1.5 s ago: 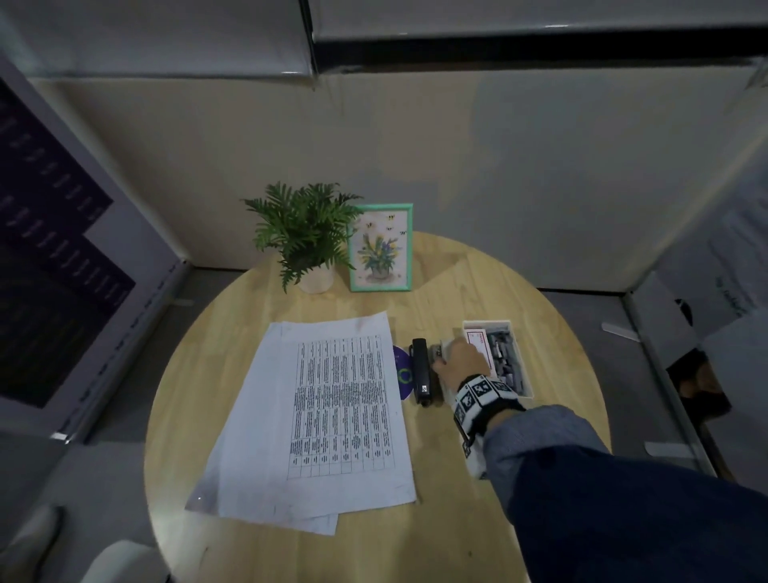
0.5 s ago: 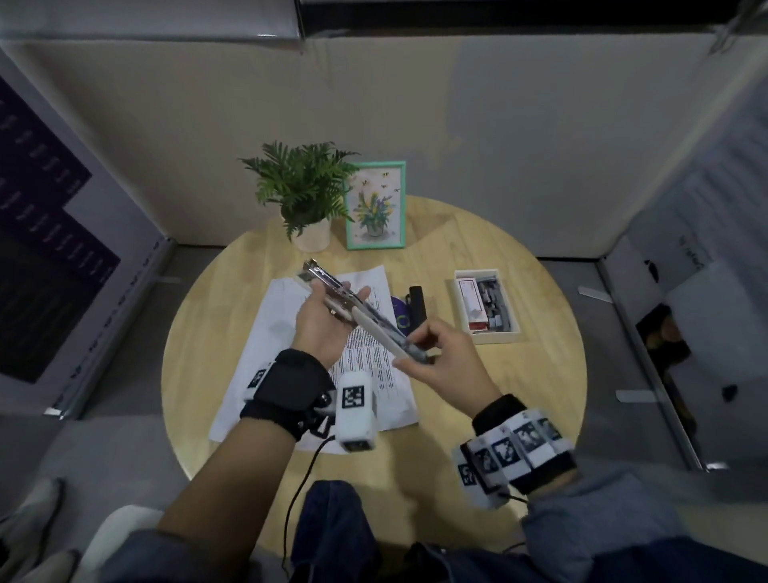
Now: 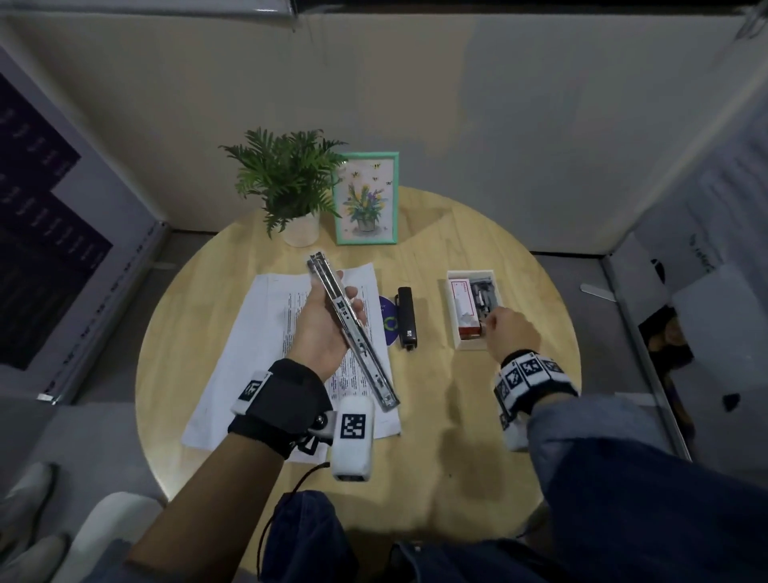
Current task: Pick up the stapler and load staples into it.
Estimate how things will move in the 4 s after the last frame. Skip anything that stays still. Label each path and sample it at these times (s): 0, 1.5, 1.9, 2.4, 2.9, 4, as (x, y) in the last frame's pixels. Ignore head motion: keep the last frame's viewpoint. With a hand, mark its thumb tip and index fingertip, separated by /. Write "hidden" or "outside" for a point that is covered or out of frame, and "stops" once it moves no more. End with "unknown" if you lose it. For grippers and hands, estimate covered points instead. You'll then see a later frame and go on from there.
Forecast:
light gray stapler: (353, 331) (373, 350) (374, 362) (372, 367) (377, 367) (362, 329)
left hand: (318, 271)/(345, 276) (362, 294)/(392, 303) (367, 296)/(394, 305) (366, 300)/(393, 311) (370, 304)/(397, 310) (343, 314)/(354, 294)
right hand: (495, 324)/(490, 327) (384, 293)/(383, 296) (379, 303)/(380, 308) (378, 302)/(378, 308) (376, 295)/(380, 286) (370, 333)/(385, 337)

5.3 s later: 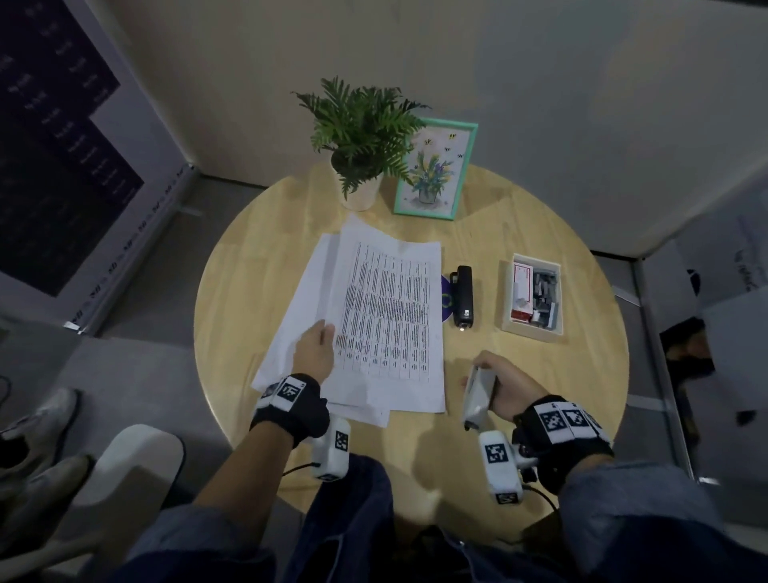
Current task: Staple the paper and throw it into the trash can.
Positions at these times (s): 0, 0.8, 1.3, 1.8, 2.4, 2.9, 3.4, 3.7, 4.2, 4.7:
light gray stapler: (478, 398) (484, 346) (462, 375) (461, 377) (459, 376) (456, 372) (500, 315) (486, 282) (489, 289) (495, 301)
paper with printed table: (384, 315) (375, 296) (379, 278) (395, 277) (397, 274) (409, 265) (360, 219) (354, 199) (356, 181) (349, 205)
left hand: (332, 329)/(322, 327) (286, 305)/(308, 309) (290, 284)/(315, 283) (307, 280)/(331, 282) (309, 278)/(333, 280) (315, 276)/(342, 276) (278, 260)/(299, 261) (277, 250)/(296, 240) (285, 242)/(308, 234) (350, 234)/(358, 225)
right hand: (469, 360)/(473, 368) (500, 304)/(486, 352) (467, 335)/(458, 375) (461, 339)/(456, 378) (462, 335)/(457, 375) (473, 331)/(469, 375) (482, 299)/(503, 311) (490, 292)/(490, 290) (456, 268)/(459, 264) (421, 305)/(411, 304)

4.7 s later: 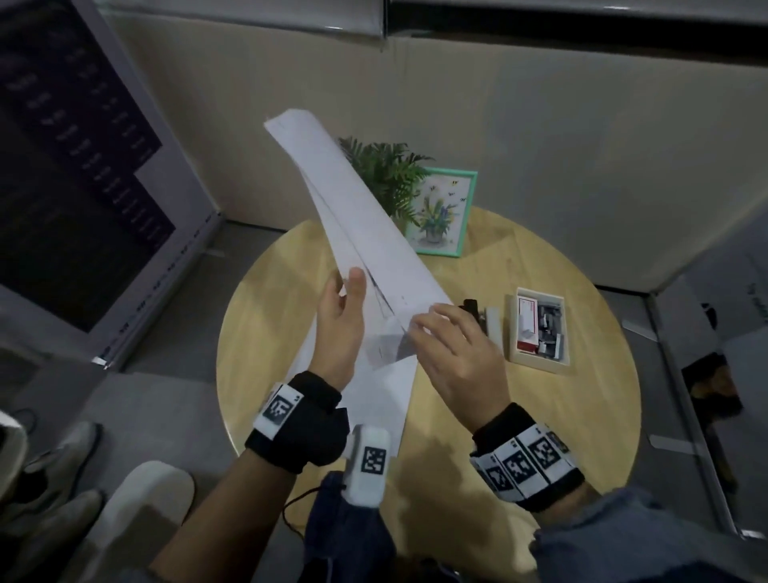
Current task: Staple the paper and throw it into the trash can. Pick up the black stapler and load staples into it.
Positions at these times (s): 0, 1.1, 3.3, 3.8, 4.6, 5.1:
paper with printed table: (360, 240) (365, 175) hidden hidden hidden hidden
left hand: (361, 266)/(369, 259) (369, 227)/(379, 204) unknown
right hand: (426, 329)/(417, 328) (434, 287)/(411, 242) unknown

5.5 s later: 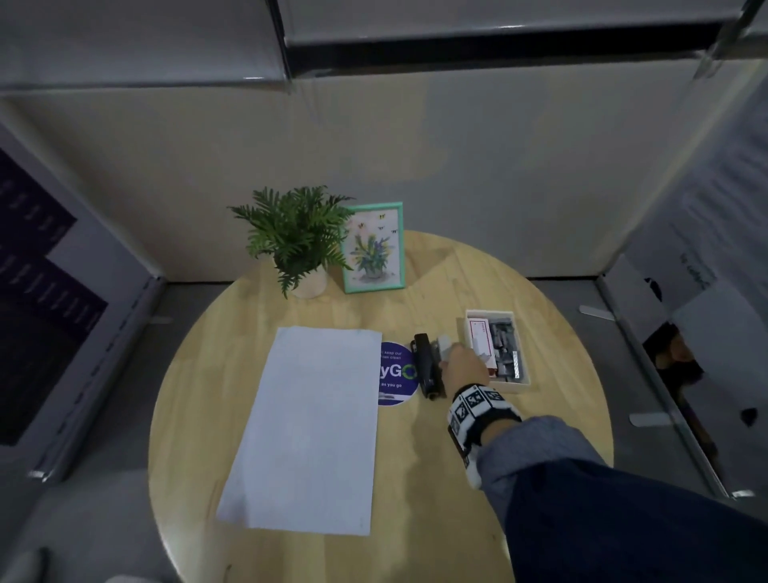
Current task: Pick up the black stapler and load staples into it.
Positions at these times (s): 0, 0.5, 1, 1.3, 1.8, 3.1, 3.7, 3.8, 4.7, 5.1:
black stapler: (426, 365) (406, 367) (375, 368) (346, 370) (340, 369) (400, 375) (402, 392) (402, 395) (405, 401) (354, 382)

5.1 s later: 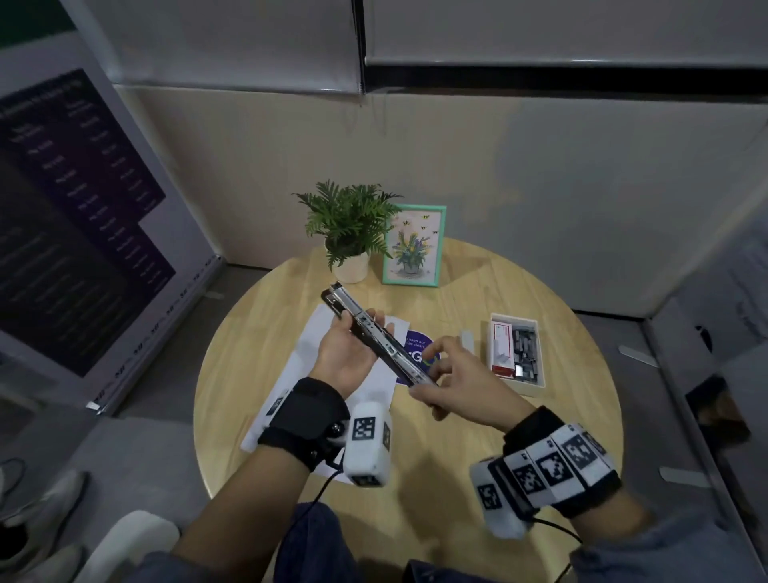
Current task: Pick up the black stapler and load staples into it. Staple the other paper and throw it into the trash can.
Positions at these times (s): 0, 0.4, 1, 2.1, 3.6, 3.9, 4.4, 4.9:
black stapler: (378, 339) (411, 340) (456, 389) (412, 316) (420, 335) (416, 336) (436, 378) (440, 349)
blank white paper: (306, 367) (306, 367) (342, 387) (328, 369) (325, 387) (333, 382) (326, 349) (316, 322)
left hand: (345, 311)/(360, 305) (397, 334)/(398, 336) (310, 358)/(304, 354) (331, 301)/(329, 309) (380, 316)/(370, 307) (385, 316)/(377, 303) (360, 301)/(347, 301) (329, 275)/(323, 281)
right hand: (406, 385)/(419, 362) (439, 307)/(416, 329) (472, 334)/(435, 370) (376, 303)/(394, 322) (412, 290)/(426, 338) (416, 294)/(428, 344) (400, 330)/(415, 358) (430, 344)/(450, 341)

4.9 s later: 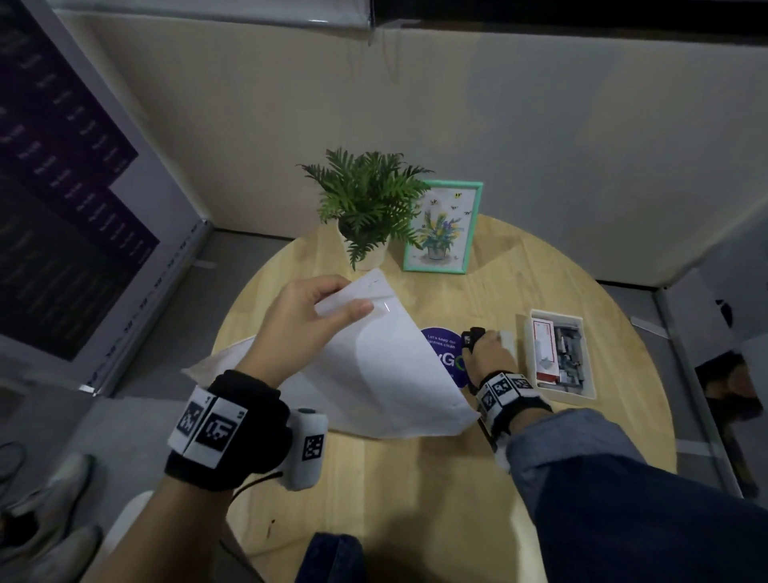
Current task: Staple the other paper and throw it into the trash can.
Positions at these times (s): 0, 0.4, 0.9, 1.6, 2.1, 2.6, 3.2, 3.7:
black stapler: (473, 349) (476, 378) stops
blank white paper: (360, 367) (380, 362) (440, 377) (505, 438) (517, 484) (533, 498) (566, 478) (430, 448)
left hand: (370, 301)/(364, 310) (397, 291)/(393, 301) (455, 324)/(462, 322) (537, 314)/(541, 270) (590, 309)/(601, 248) (623, 329)/(642, 272) (637, 303)/(683, 282) (402, 304)/(419, 309)
right hand: (467, 349)/(487, 344) (470, 282)/(465, 293) (491, 330)/(493, 317) (623, 383)/(570, 356) (611, 362)/(676, 371) (624, 354)/(675, 374) (703, 398)/(744, 411) (533, 408)/(538, 399)

